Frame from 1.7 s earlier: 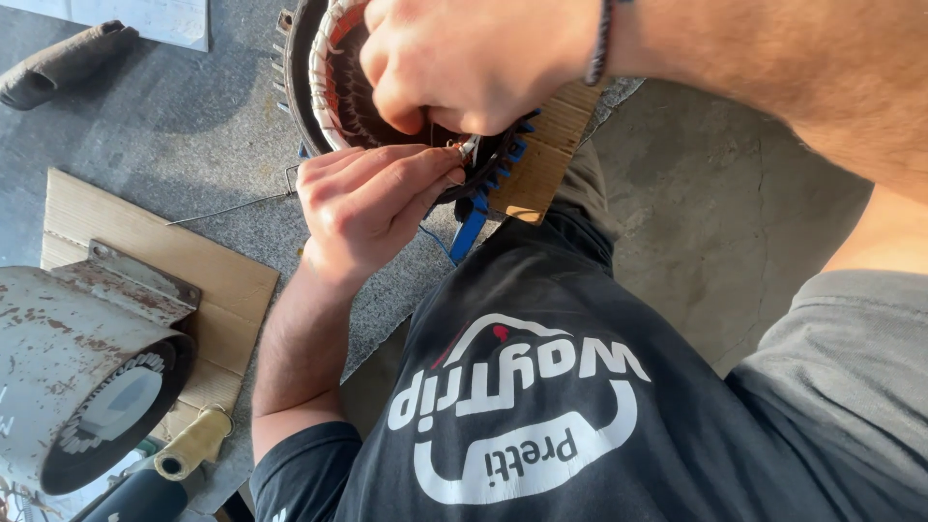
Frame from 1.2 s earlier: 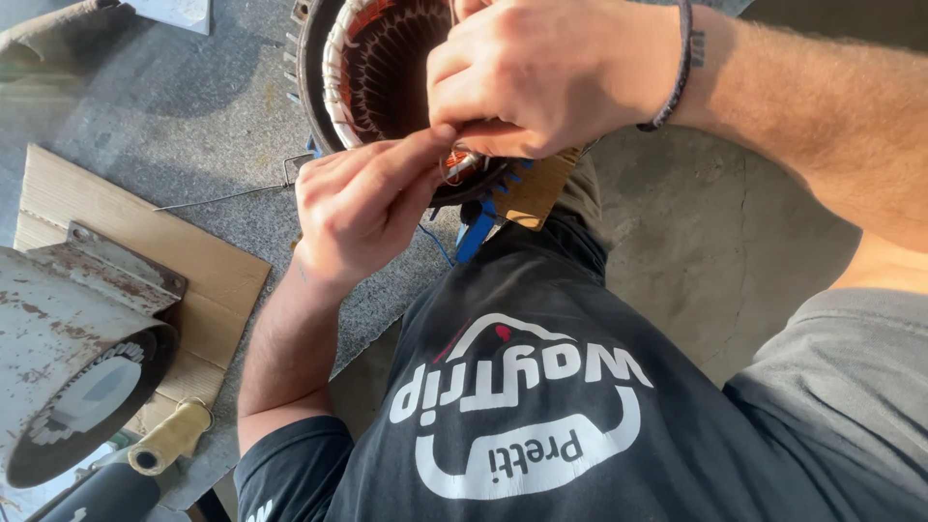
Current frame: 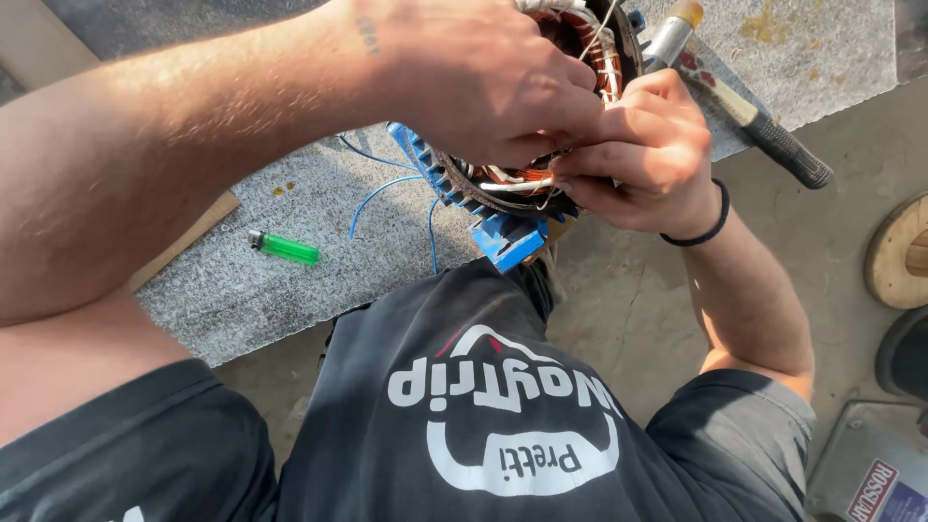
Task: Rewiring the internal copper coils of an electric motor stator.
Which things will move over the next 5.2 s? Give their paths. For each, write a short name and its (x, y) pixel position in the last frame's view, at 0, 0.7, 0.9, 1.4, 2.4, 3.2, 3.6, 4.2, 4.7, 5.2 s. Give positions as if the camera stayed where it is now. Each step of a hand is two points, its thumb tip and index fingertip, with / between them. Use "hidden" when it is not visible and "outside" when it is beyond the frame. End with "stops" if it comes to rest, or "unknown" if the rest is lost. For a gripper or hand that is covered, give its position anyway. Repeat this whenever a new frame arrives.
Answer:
thin beige lacing cord with orange wire leader: (592, 46) (574, 101) (553, 192) (562, 197) (577, 202) (600, 114) (595, 119) (576, 122) (564, 203) (568, 167)
left hand: (538, 165)/(551, 142) (558, 184)/(568, 170) (550, 186)/(559, 174) (566, 181)/(558, 166) (586, 199)/(576, 183) (595, 210)/(609, 192) (591, 230)/(622, 220) (545, 242)/(561, 234) (497, 256)/(492, 242) (543, 242)/(557, 246)
right hand: (559, 174)/(566, 165) (559, 180)/(570, 161) (563, 187)/(576, 167) (547, 188)/(555, 172) (565, 186)/(573, 183) (566, 196)/(565, 181) (572, 211)/(588, 211) (547, 224)/(554, 214) (549, 242)/(549, 220) (564, 226)/(571, 223)

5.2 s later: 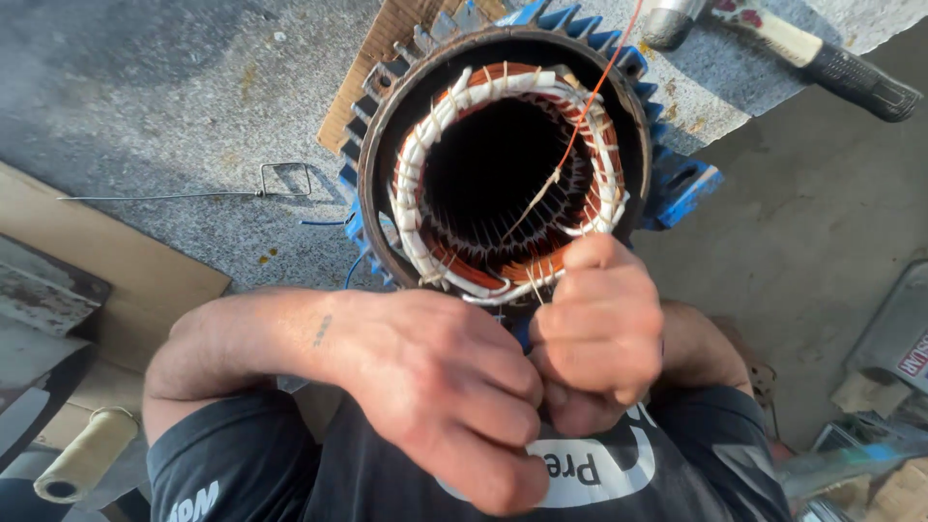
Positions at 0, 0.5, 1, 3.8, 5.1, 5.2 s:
thin beige lacing cord with orange wire leader: (536, 293) (508, 347) (502, 343) (555, 97) (814, 279) (715, 312)
left hand: (510, 463)/(528, 470) (535, 329)/(576, 307) (550, 318)/(534, 305) (511, 320)/(554, 308) (659, 349)/(598, 329) (646, 356)/(593, 335)
right hand: (542, 377)/(552, 355) (579, 387)/(591, 379) (532, 396)/(579, 401) (926, 86)/outside unknown

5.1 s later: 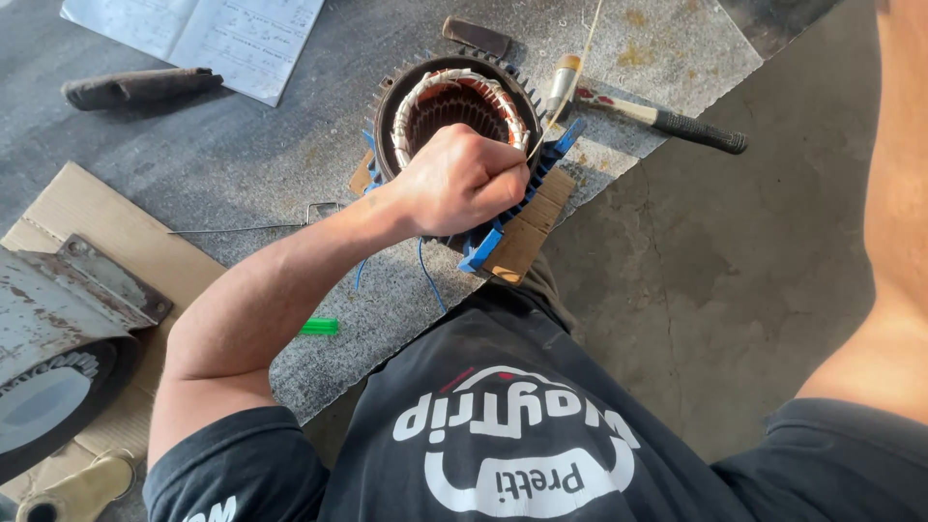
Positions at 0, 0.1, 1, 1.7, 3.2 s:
thin beige lacing cord with orange wire leader: (560, 107) (538, 150) (554, 242) (523, 230) (514, 316)
left hand: (516, 174)/(492, 188) (514, 185)/(491, 195) (499, 245)/(481, 233) (510, 226)/(466, 230) (465, 297)/(423, 266)

